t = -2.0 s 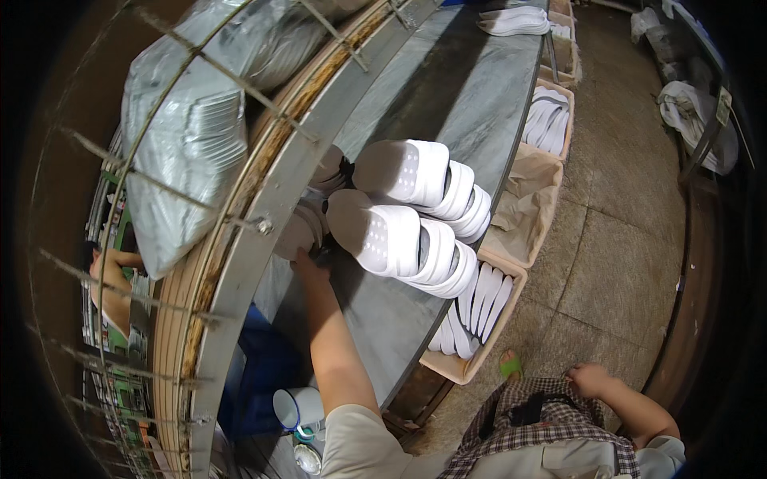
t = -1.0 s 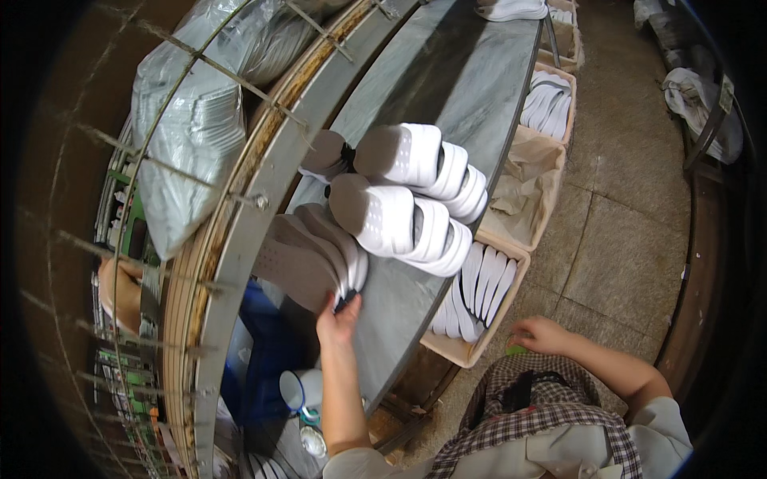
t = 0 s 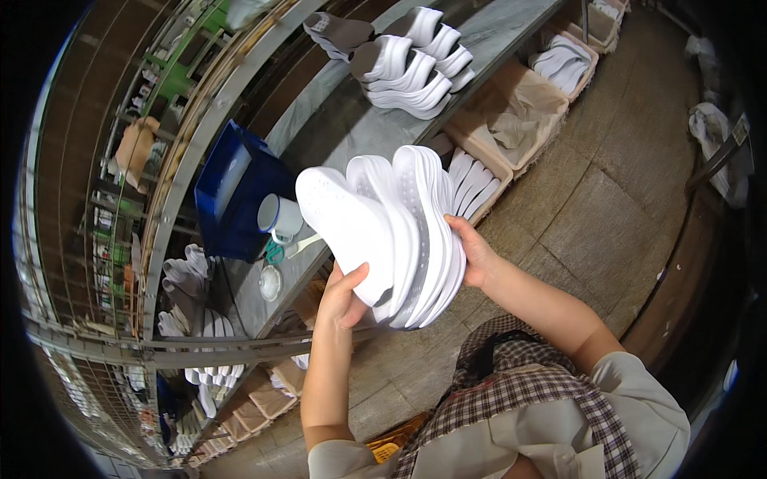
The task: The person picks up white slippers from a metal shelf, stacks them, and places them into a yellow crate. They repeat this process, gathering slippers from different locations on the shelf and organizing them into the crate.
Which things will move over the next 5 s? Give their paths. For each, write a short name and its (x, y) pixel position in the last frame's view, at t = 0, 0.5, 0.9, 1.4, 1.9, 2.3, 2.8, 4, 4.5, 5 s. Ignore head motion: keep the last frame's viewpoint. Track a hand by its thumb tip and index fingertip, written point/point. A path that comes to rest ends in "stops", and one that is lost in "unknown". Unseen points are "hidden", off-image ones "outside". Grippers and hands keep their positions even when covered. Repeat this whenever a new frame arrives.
stack of white soles with black treads: (383, 237) (368, 308) (335, 335) (306, 351) (295, 359) (307, 376) (329, 394) (343, 390) (352, 388) (391, 372)
left hand: (367, 266)/(363, 241) (335, 319)/(356, 304) (320, 370)/(322, 329) (304, 373)/(303, 351) (306, 385)/(299, 365) (307, 391)/(316, 372) (289, 387)/(289, 368) (300, 398)/(323, 375) (300, 402)/(319, 380) (355, 373)/(339, 377)
right hand: (444, 215)/(417, 226) (416, 278)/(389, 293) (379, 314)/(357, 323) (343, 364)/(353, 323) (345, 392)/(330, 330) (353, 382)/(326, 332) (344, 364)/(338, 351) (381, 356)/(361, 353) (394, 351)/(366, 350) (375, 348)/(382, 341)

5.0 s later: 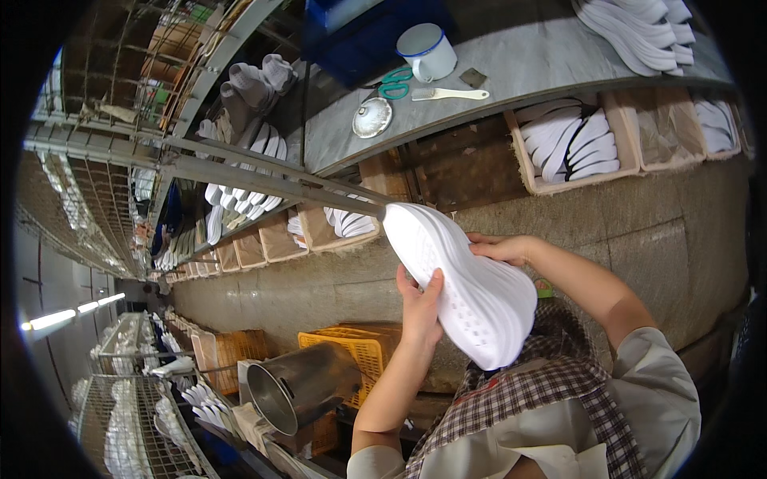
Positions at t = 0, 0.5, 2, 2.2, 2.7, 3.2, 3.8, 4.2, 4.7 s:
stack of white soles with black treads: (465, 285) (505, 330) (284, 393) (284, 390) (281, 391) (247, 406) (332, 246) (518, 155) (538, 136)
left hand: (438, 270)/(402, 262) (435, 346)/(450, 313) (301, 408)/(291, 413) (304, 406)/(293, 410) (290, 414)/(282, 418) (254, 432)/(244, 434) (304, 286)/(288, 274) (500, 154)/(499, 133) (555, 103)/(550, 100)
right hand: (465, 250)/(462, 243) (478, 312)/(471, 316) (462, 309)/(466, 301) (455, 313)/(460, 303) (451, 328)/(460, 313) (451, 328)/(458, 315) (554, 322)/(559, 313) (612, 383)/(614, 384) (565, 386)/(565, 387)

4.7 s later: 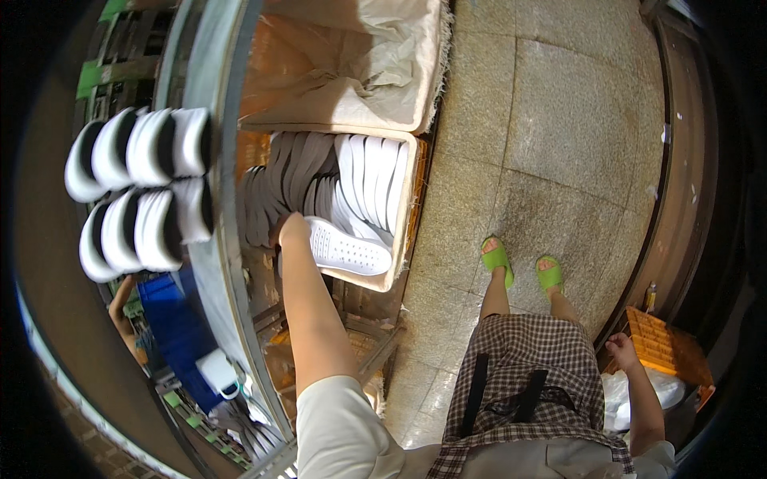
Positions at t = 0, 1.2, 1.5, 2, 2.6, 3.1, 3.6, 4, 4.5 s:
stack of white soles with black treads: (342, 243) (359, 257) stops
single white sole with black tread: (96, 243) (96, 243) (96, 243) (195, 392) (369, 293) (328, 219) (338, 222) (340, 226) (331, 262)
left hand: (304, 225)/(301, 225) (363, 256)/(351, 238) (160, 290)/(124, 293) (319, 461)/(302, 469) (359, 310)/(339, 298) (327, 231)/(314, 228) (335, 245)/(326, 237) (332, 245)/(320, 240) (174, 384)/(168, 343)
right hand: (608, 344)/(611, 342) (561, 293)/(562, 290) (586, 311)/(591, 307) (532, 351)/(527, 317) (473, 364)/(488, 307) (546, 335)/(554, 325) (545, 329)/(552, 318) (542, 324)/(548, 311) (583, 299)/(589, 286)

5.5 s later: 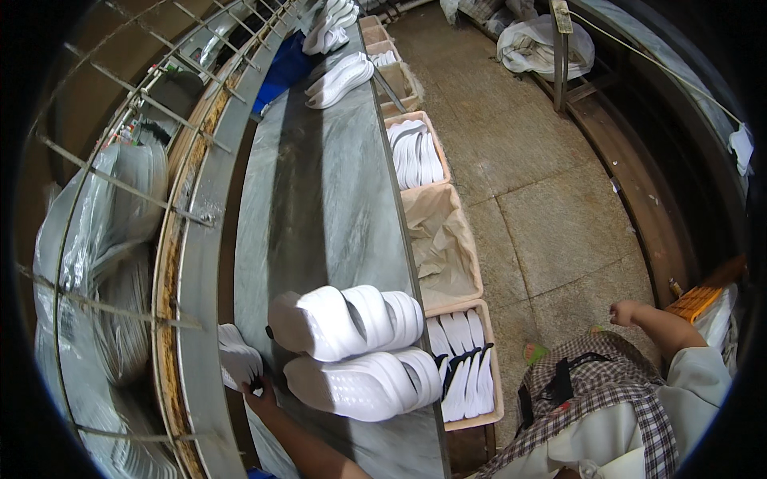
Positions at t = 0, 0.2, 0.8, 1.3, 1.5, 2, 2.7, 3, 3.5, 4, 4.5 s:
stack of white soles with black treads: (240, 357) (246, 377) outside (555, 396) (599, 349) (614, 320) (635, 272) (662, 297) (670, 302) (662, 309) (645, 308)
left hand: (257, 377)/(251, 378) (262, 401)/(264, 401) outside (523, 405)/(509, 392) (577, 351)/(590, 332) (590, 318)/(595, 309) unknown
right hand: (611, 323)/(613, 314) (597, 322)/(597, 313) (473, 458)/(455, 451) (585, 367)/(557, 354) (607, 317)/(595, 340) (629, 294)/(613, 319) (670, 293)/(634, 240) (665, 284)/(667, 221) (687, 271)/(661, 249) (687, 280)/(646, 271) (673, 283)/(636, 278)

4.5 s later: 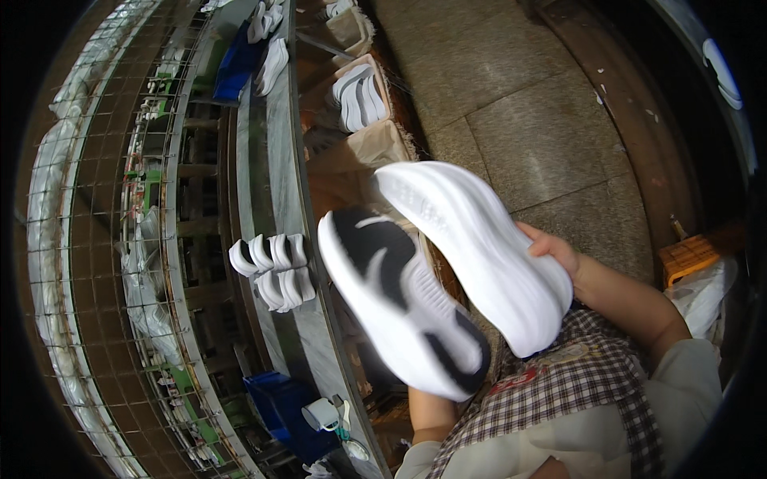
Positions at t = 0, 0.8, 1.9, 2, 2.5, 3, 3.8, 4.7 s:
stack of white soles with black treads: (446, 278) (456, 273) (427, 250) (432, 253) (527, 284) (541, 308) (399, 269) (384, 275)
left hand: (383, 307)/(408, 258) (407, 278)/(415, 263) (349, 331)/(310, 308) (431, 341)/(394, 311) (440, 294)/(425, 245) (476, 344)/(484, 321) (384, 301)/(368, 295) (443, 338)/(423, 328)
right hand: (528, 255)/(487, 233) (505, 249)/(477, 229) (452, 216)/(445, 217) (457, 213)/(446, 223) (510, 249)/(503, 254) (521, 257)/(528, 269) (558, 267)/(566, 270) (591, 252)/(597, 243)

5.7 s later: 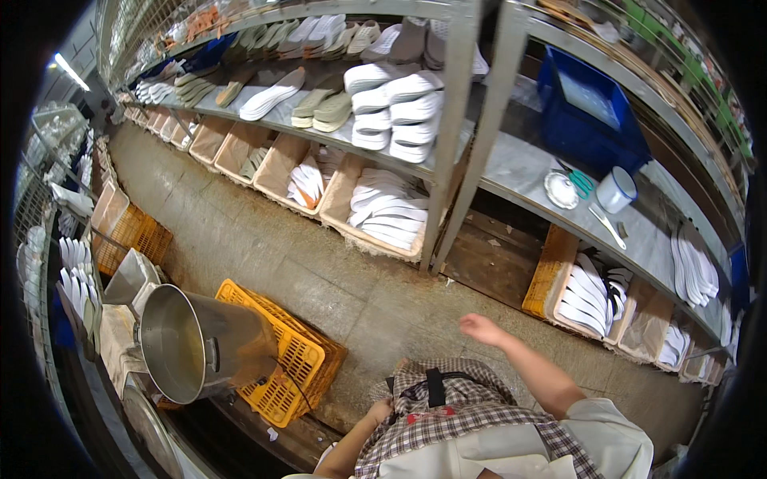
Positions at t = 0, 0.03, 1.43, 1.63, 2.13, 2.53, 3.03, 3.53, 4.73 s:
stack of all-white soles: (416, 115) (416, 115) (424, 142) (428, 136) (406, 149) (315, 210) (268, 242) (361, 175) (389, 177)
left hand: (399, 406)/(396, 402) (395, 405)/(392, 403) (364, 85)/(368, 80) (395, 70)/(405, 67) (406, 95)/(418, 100) (343, 173)/(364, 167) (273, 206)/(296, 224) (334, 165)/(344, 156) (314, 228)/(330, 227)
right hand: (473, 329)/(472, 324) (457, 328)/(456, 321) (407, 169)/(437, 165) (405, 163)/(428, 168) (387, 198)/(408, 202) (318, 288)/(335, 286) (287, 292)/(302, 287) (358, 230)/(366, 232) (308, 267)/(310, 270)

